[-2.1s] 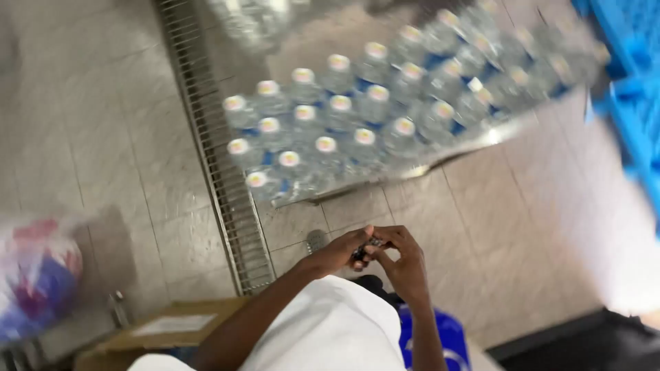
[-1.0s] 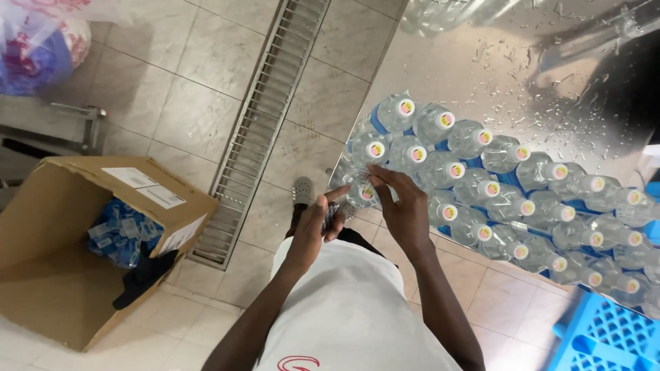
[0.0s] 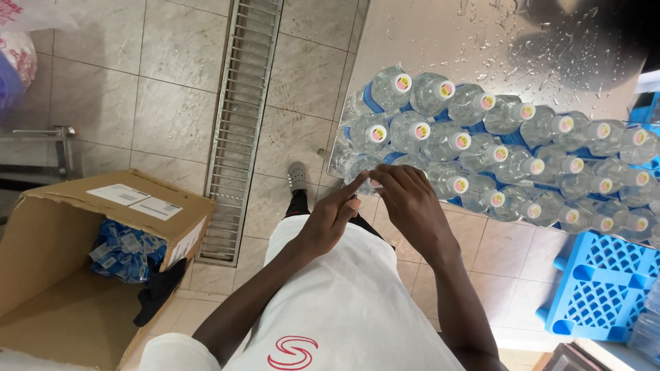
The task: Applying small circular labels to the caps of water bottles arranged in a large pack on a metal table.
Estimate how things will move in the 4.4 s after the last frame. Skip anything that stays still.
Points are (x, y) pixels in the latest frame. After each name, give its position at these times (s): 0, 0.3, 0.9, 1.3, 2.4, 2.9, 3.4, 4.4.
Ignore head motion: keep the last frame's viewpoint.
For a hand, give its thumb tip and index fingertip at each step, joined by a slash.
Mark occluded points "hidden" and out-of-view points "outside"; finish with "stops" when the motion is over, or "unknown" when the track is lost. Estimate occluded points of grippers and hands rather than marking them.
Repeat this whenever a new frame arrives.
small stack of shiny cap labels: hidden hidden hidden hidden (348, 212) (344, 209) (324, 173) (354, 172)
left hand: (354, 200)/(364, 173) (348, 200)/(360, 175) (346, 198)/(360, 174) (346, 197)/(360, 174) (344, 191)/(378, 195) (344, 181)/(363, 210) (312, 146)/(346, 139) (355, 147)/(371, 125)
right hand: (376, 189)/(365, 174) (373, 191)/(364, 171) (371, 190)/(364, 169) (375, 193)/(362, 167) (351, 211)/(351, 191) (356, 202)/(354, 176) (377, 119)/(377, 98) (379, 146)/(371, 115)

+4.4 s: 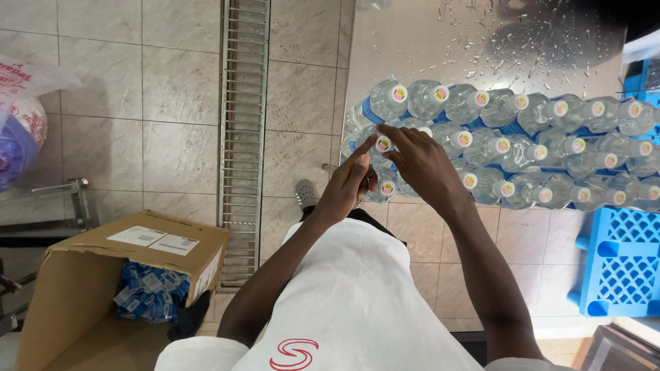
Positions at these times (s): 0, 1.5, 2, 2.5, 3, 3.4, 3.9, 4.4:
small stack of shiny cap labels: (365, 182) (347, 168) (368, 114) (379, 112) (378, 111) (371, 116) (383, 162) (386, 147)
left hand: (363, 159)/(374, 136) (339, 144)/(369, 139) (363, 83)/(381, 77) (382, 81)/(396, 81) (381, 79)/(395, 81) (369, 85)/(383, 82) (388, 130)/(414, 135) (389, 123)/(409, 120)
right hand: (385, 154)/(374, 127) (401, 125)/(398, 97) (407, 83)/(398, 72) (408, 99)/(409, 96) (404, 102)/(393, 80) (404, 106)/(396, 83) (392, 150)/(392, 132) (463, 85)/(464, 64)

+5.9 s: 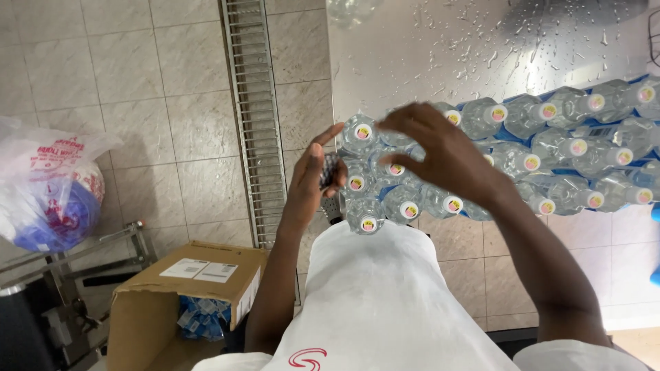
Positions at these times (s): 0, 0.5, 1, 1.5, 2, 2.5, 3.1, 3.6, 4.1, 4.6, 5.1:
small stack of shiny cap labels: (329, 171) (370, 218) (369, 204) (344, 204) (346, 201) (350, 203) (403, 203) (405, 203) (372, 200) (377, 205) (404, 233)
left hand: (315, 149)/(339, 127) (364, 195)/(393, 171) (362, 190)/(390, 174) (335, 186)/(363, 173) (337, 182)/(365, 169) (334, 179)/(372, 170) (396, 176)/(423, 154) (406, 180)/(428, 164) (366, 178)/(392, 165) (369, 182)/(398, 169) (403, 205)/(432, 192)
right hand: (383, 165)/(378, 132) (370, 217)/(371, 206) (436, 157)/(424, 142) (457, 121)/(449, 105) (448, 128)/(450, 114) (450, 133)/(434, 117) (403, 204)/(408, 188) (459, 165)/(455, 141) (506, 112)/(502, 101) (493, 127)/(502, 97) (405, 225)/(406, 211)

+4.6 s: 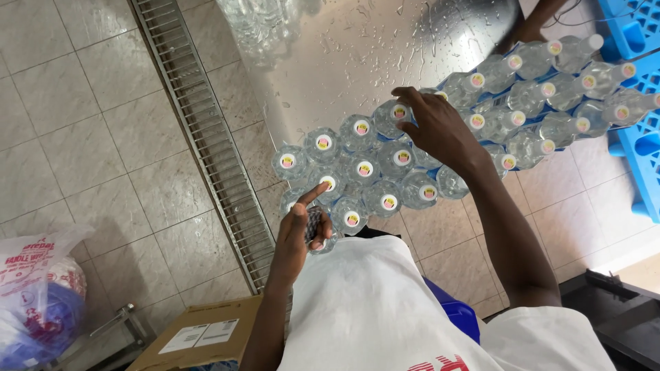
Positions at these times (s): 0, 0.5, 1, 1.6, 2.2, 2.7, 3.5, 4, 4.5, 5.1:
small stack of shiny cap labels: (312, 224) (344, 243) (278, 242) (284, 251) (291, 255) (300, 260) (338, 266) (311, 251) (307, 249) (331, 273)
left hand: (296, 205)/(326, 186) (333, 217)/(361, 198) (260, 228)/(286, 201) (257, 234)/(296, 210) (265, 237)/(306, 216) (277, 239)/(315, 219) (333, 250)/(356, 231) (300, 236)/(326, 216) (293, 233)/(323, 213) (319, 251)/(346, 225)
right hand: (400, 125)/(396, 99) (342, 235)/(338, 222) (322, 174)/(307, 167) (324, 193)/(314, 174) (330, 197)/(313, 181) (330, 197)/(314, 180) (338, 262)/(325, 241) (362, 155)/(352, 152) (363, 178)/(363, 175) (332, 266)/(331, 258)

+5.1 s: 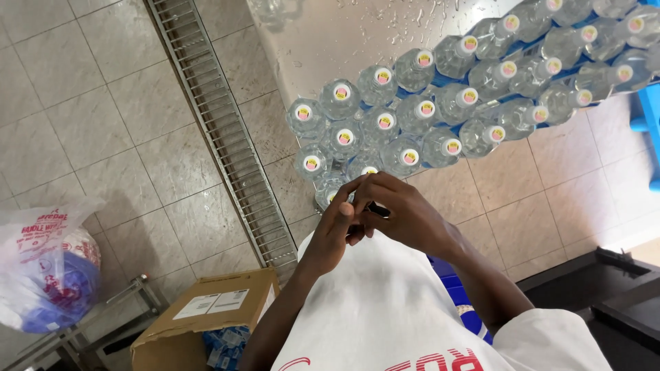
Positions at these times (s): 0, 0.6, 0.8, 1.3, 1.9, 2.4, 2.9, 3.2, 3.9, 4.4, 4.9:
small stack of shiny cap labels: (354, 227) (360, 227) (352, 218) (362, 214) (363, 208) (378, 209) (396, 232) (379, 235) (335, 233) (331, 233) (331, 248)
left hand: (343, 202)/(368, 179) (356, 211)/(372, 185) (341, 204)/(359, 177) (349, 199)/(364, 174) (349, 194)/(365, 168) (366, 197)/(379, 170) (387, 213)/(406, 190) (373, 224)/(385, 202) (324, 219)/(327, 195) (321, 221)/(326, 196) (316, 237)/(336, 205)
right hand: (355, 220)/(354, 211) (426, 150)/(421, 132) (434, 100)/(424, 90) (434, 118)/(436, 103) (434, 118)/(435, 114) (427, 130)/(438, 112) (398, 228)/(391, 217) (394, 206)/(386, 192) (379, 177)/(367, 173) (372, 187)/(367, 180) (370, 199)/(355, 176)

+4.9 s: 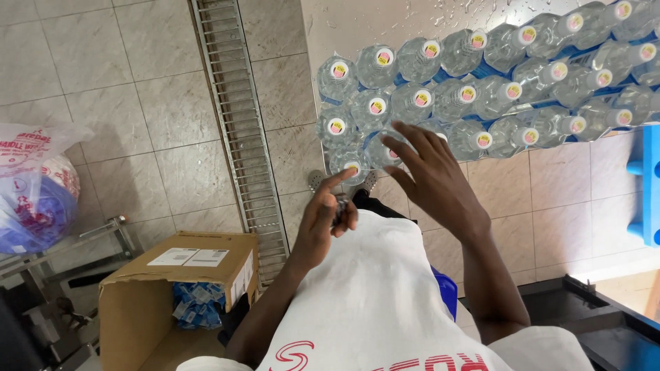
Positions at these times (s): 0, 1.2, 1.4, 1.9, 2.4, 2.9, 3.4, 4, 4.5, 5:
small stack of shiny cap labels: (339, 211) (383, 207) (395, 205) (432, 201) (444, 194) (444, 205) (432, 190) (458, 176) (453, 185) (468, 198)
left hand: (329, 195)/(353, 169) (380, 188)/(402, 171) (395, 185)/(415, 169) (426, 184)/(445, 168) (437, 179)/(451, 157) (447, 187)/(464, 172) (430, 177)/(452, 163) (457, 161)/(479, 154) (454, 167)/(474, 160) (474, 173)/(486, 168)
right hand: (389, 170)/(380, 142) (448, 135)/(445, 127) (438, 148)/(440, 138) (442, 153)/(438, 133) (445, 207)/(444, 183) (468, 190)/(471, 171) (492, 135)/(488, 120) (487, 149)/(486, 122) (482, 156)/(480, 133) (462, 194)/(469, 179)

